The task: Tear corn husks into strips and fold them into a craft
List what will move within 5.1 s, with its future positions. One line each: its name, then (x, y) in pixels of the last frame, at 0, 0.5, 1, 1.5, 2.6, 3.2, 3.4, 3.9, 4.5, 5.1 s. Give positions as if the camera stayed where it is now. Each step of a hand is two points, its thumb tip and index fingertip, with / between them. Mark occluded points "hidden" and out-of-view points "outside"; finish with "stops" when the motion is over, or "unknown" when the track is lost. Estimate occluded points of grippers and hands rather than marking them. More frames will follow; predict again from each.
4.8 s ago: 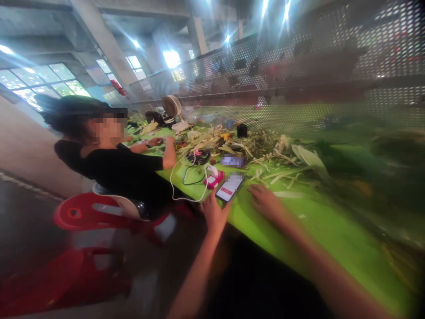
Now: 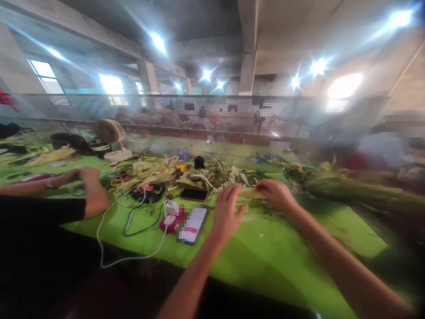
pale green corn husk: (250, 193) (248, 181) (270, 185) (262, 184) (253, 227) (260, 236) (263, 237) (256, 234) (251, 240) (241, 231)
left hand: (245, 207)/(245, 190) (247, 204)/(250, 208) (263, 206)/(261, 206) (261, 210)/(258, 208) (257, 205)/(254, 204) (256, 208)/(256, 210) (257, 208)/(258, 210) (259, 204)/(256, 207) (259, 214)/(259, 214) (262, 213)/(264, 213)
right hand: (259, 188)/(255, 188) (258, 200)/(256, 196) (264, 198)/(262, 200) (260, 205)/(258, 203) (260, 203)/(260, 199) (261, 208)/(259, 209) (263, 208)/(260, 211) (262, 207)/(260, 210) (259, 207)/(261, 214) (262, 204)/(265, 216)

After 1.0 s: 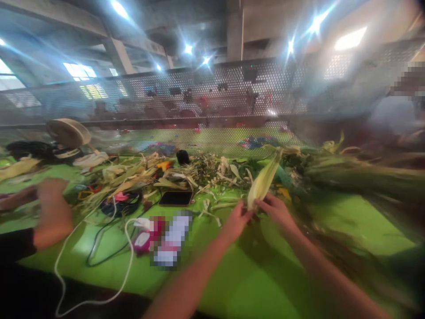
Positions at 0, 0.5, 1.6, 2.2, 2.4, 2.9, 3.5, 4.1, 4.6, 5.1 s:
pale green corn husk: (263, 181) (253, 181) (243, 238) (252, 249) (256, 250) (246, 248) (243, 253) (228, 247) (235, 253) (225, 251)
left hand: (255, 209)/(253, 207) (254, 214)/(251, 209) (247, 209)/(245, 207) (246, 212)/(246, 215) (248, 213)/(249, 215) (249, 209)/(247, 211) (251, 219)/(251, 218) (253, 221)/(256, 219) (250, 216)/(254, 214) (255, 220)/(259, 223)
right hand: (255, 200)/(255, 201) (251, 207)/(250, 204) (251, 207)/(251, 200) (253, 211)/(251, 212) (255, 211)/(252, 214) (254, 211)/(252, 215) (250, 210)/(254, 216) (254, 208)/(258, 222) (250, 212)/(253, 214) (252, 214)/(258, 223)

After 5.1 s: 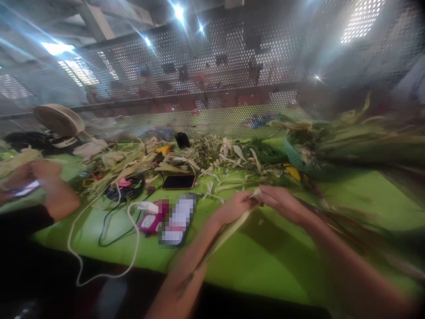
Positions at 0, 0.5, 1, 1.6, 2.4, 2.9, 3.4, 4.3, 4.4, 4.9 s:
pale green corn husk: (230, 230) (233, 226) (239, 212) (247, 189) (251, 185) (254, 190) (255, 189) (256, 189) (255, 192) (238, 170)
left hand: (261, 200)/(266, 203) (260, 202)/(261, 209) (236, 179)/(239, 178) (231, 177)/(230, 180) (250, 187)/(247, 187) (245, 185)/(244, 185) (248, 188)/(246, 186) (249, 188)/(247, 182) (252, 192)/(248, 177) (225, 175)/(225, 178)
right hand: (258, 194)/(264, 203) (271, 191)/(276, 199) (267, 180)/(269, 173) (262, 192)/(263, 195) (260, 187)/(259, 183) (264, 185)/(265, 182) (268, 182)/(265, 182) (267, 182)/(264, 181) (262, 186)/(259, 185) (268, 183)/(269, 184)

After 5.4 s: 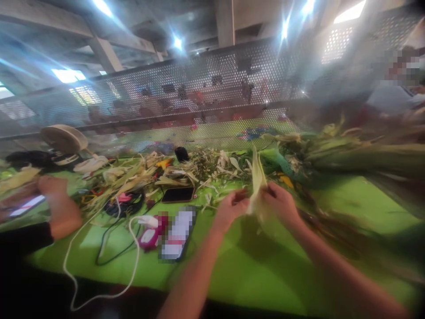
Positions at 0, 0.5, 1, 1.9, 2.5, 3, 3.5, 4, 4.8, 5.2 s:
pale green corn husk: (257, 184) (243, 187) (244, 190) (250, 185) (226, 183) (245, 186) (247, 189) (248, 187) (198, 183) (235, 188)
left hand: (249, 199)/(247, 192) (251, 200)/(251, 201) (250, 202)/(247, 199) (244, 198)/(243, 196) (230, 194)/(229, 191) (245, 203)/(246, 198) (248, 204)/(247, 197) (247, 202)/(247, 199) (207, 184)/(210, 183) unknown
right hand: (262, 193)/(263, 196) (255, 200)/(254, 203) (252, 198)/(253, 201) (257, 197)/(260, 201) (255, 195)/(257, 197) (248, 204)/(250, 204) (250, 201)/(254, 203) (252, 202)/(252, 204) (267, 186)/(269, 188) (248, 204)/(247, 206)

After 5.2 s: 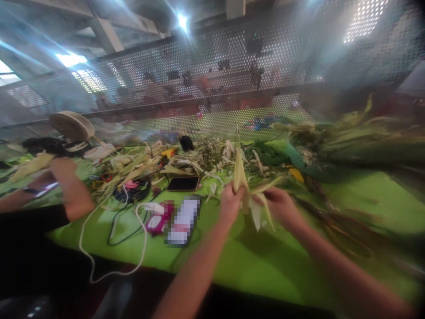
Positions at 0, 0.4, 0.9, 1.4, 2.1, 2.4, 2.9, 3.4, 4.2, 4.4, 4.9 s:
pale green corn husk: (242, 179) (255, 177) (256, 181) (255, 179) (255, 179) (257, 176) (234, 169) (268, 185) (258, 180) (258, 178) (273, 174)
narrow pale corn husk piece: hidden hidden hidden hidden hidden hidden hidden (232, 170) (212, 173) (206, 173) (192, 175)
right hand: (254, 196)/(253, 198) (256, 194)/(260, 191) (256, 194)/(254, 194) (260, 195)/(257, 195) (262, 197)/(260, 198) (261, 196)/(261, 198) (276, 185)/(275, 186) (261, 191)/(259, 189) (257, 194)/(258, 194) (256, 195)/(255, 193) (272, 186)/(274, 186)

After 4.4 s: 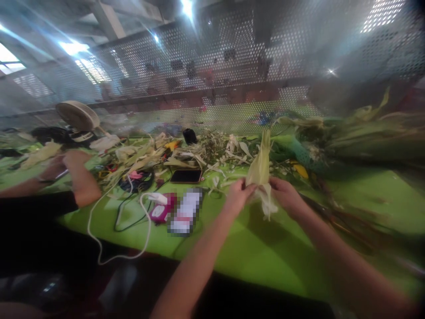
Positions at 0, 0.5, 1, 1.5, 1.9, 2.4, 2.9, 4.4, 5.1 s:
pale green corn husk: (261, 173) (277, 169) (282, 163) (257, 173) (255, 169) (246, 175) (261, 172) (255, 164) (273, 172)
narrow pale corn husk piece: (209, 166) (195, 167) (209, 154) (225, 170) stops
left hand: (258, 184)/(255, 184) (210, 169)/(205, 173) (214, 167)/(211, 167) (267, 186)/(267, 178) (267, 183)/(267, 181) (246, 156)/(250, 167) (268, 177)/(265, 183) (267, 177)/(274, 177) (262, 188)/(262, 190)
right hand: (258, 189)/(257, 187) (275, 181)/(277, 181) (273, 177)/(275, 178) (262, 188)/(259, 185) (260, 188)/(256, 188) (250, 196)/(250, 200) (268, 179)/(266, 176) (264, 181)/(260, 188) (270, 182)/(274, 173)

